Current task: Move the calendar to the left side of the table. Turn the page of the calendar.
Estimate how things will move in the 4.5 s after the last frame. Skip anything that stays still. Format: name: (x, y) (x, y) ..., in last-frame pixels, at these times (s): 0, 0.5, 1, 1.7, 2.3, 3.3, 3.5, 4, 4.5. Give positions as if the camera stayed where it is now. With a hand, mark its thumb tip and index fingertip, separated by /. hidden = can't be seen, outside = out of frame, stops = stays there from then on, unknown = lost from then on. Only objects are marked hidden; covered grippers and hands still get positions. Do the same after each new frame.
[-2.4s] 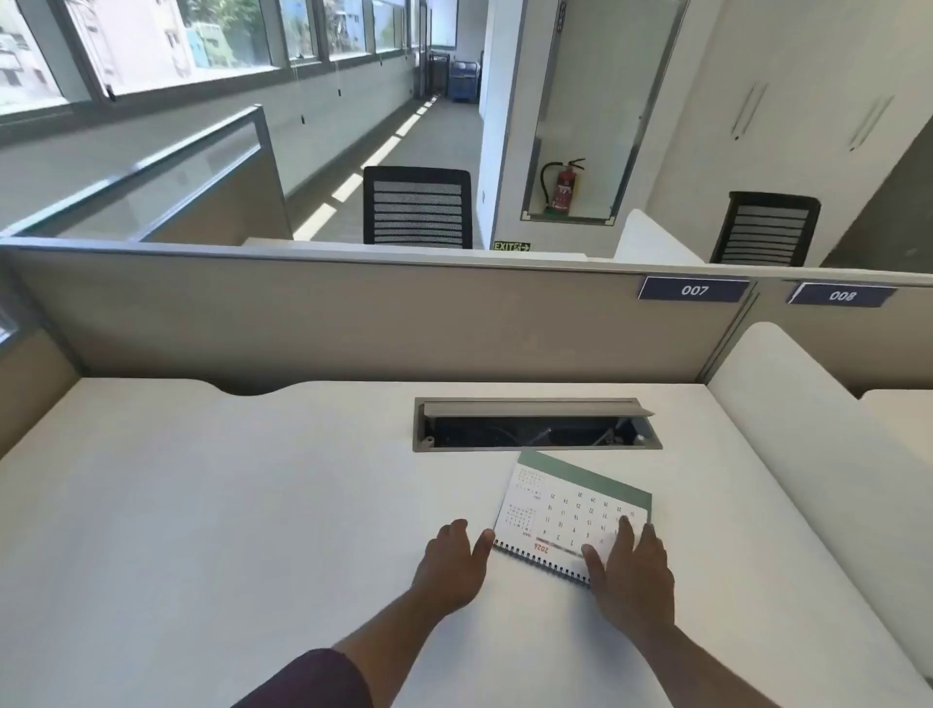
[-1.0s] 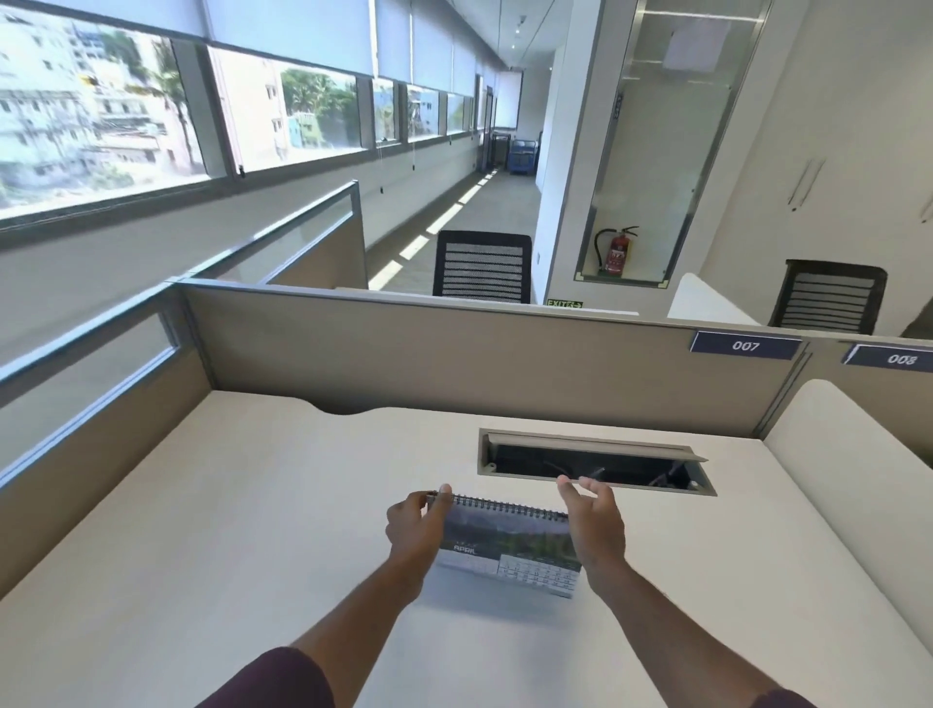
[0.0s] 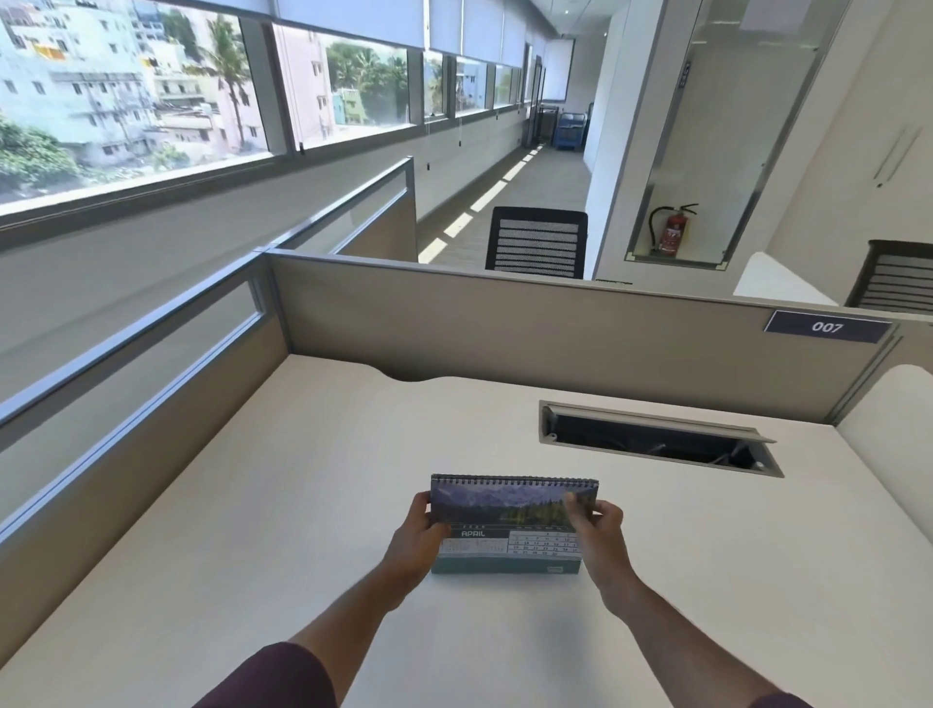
spiral-bound desk calendar: (510, 524) (512, 533) (511, 536) (415, 483) (339, 399) (346, 390) (347, 389) (342, 387) (340, 384)
left hand: (445, 532)/(450, 508) (433, 598)/(449, 539) (455, 574)/(465, 549) (365, 512)/(373, 485) (297, 413)/(302, 396) (302, 412)/(299, 401) (299, 411)/(291, 403) (289, 420)/(288, 415) (287, 418)/(284, 412)
right hand: (565, 493)/(576, 511) (550, 583)/(562, 549) (548, 574)/(550, 553) (442, 496)/(455, 480) (366, 403)/(379, 399) (376, 403)/(382, 392) (385, 402)/(392, 394) (388, 405)/(390, 400) (384, 393)/(393, 393)

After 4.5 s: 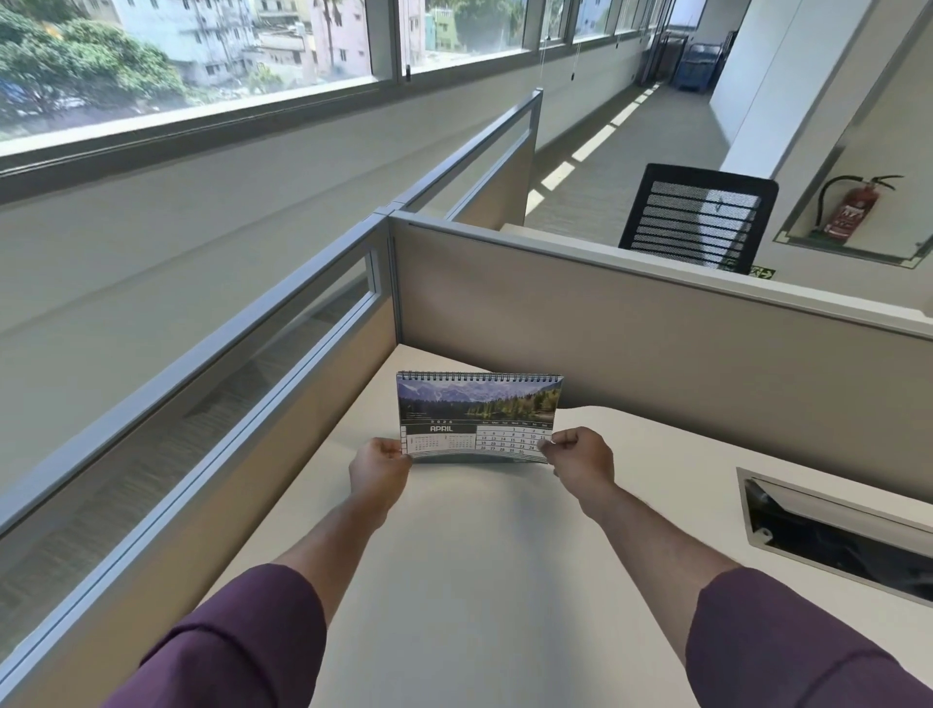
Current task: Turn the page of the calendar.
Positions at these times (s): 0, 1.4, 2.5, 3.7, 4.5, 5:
left hand: (407, 458)/(406, 453) (405, 444)/(398, 460) (399, 422)/(402, 435) (406, 438)/(402, 442) (354, 410)/(390, 430) (389, 418)/(387, 412)
right hand: (537, 441)/(551, 445) (548, 431)/(555, 442) (549, 361)/(560, 345) (533, 439)/(553, 436) (557, 402)/(552, 405) (595, 337)/(547, 351)

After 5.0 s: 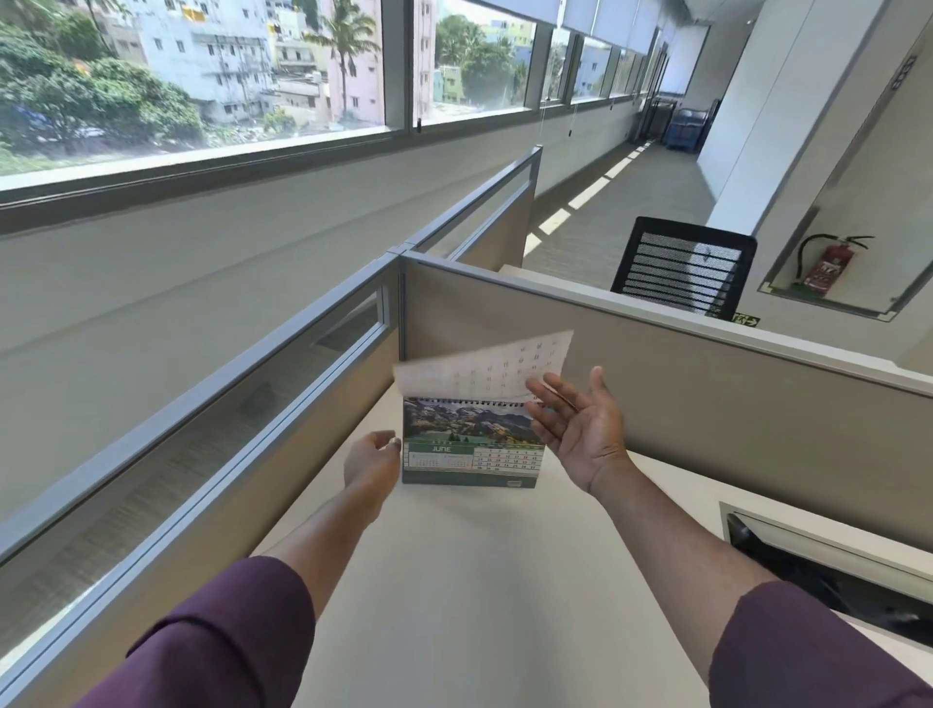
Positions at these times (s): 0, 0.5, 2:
left hand: (393, 440)/(391, 435) (410, 443)/(401, 431) (430, 446)/(430, 388)
right hand: (586, 370)/(542, 382) (520, 416)/(525, 387) (537, 461)/(534, 395)

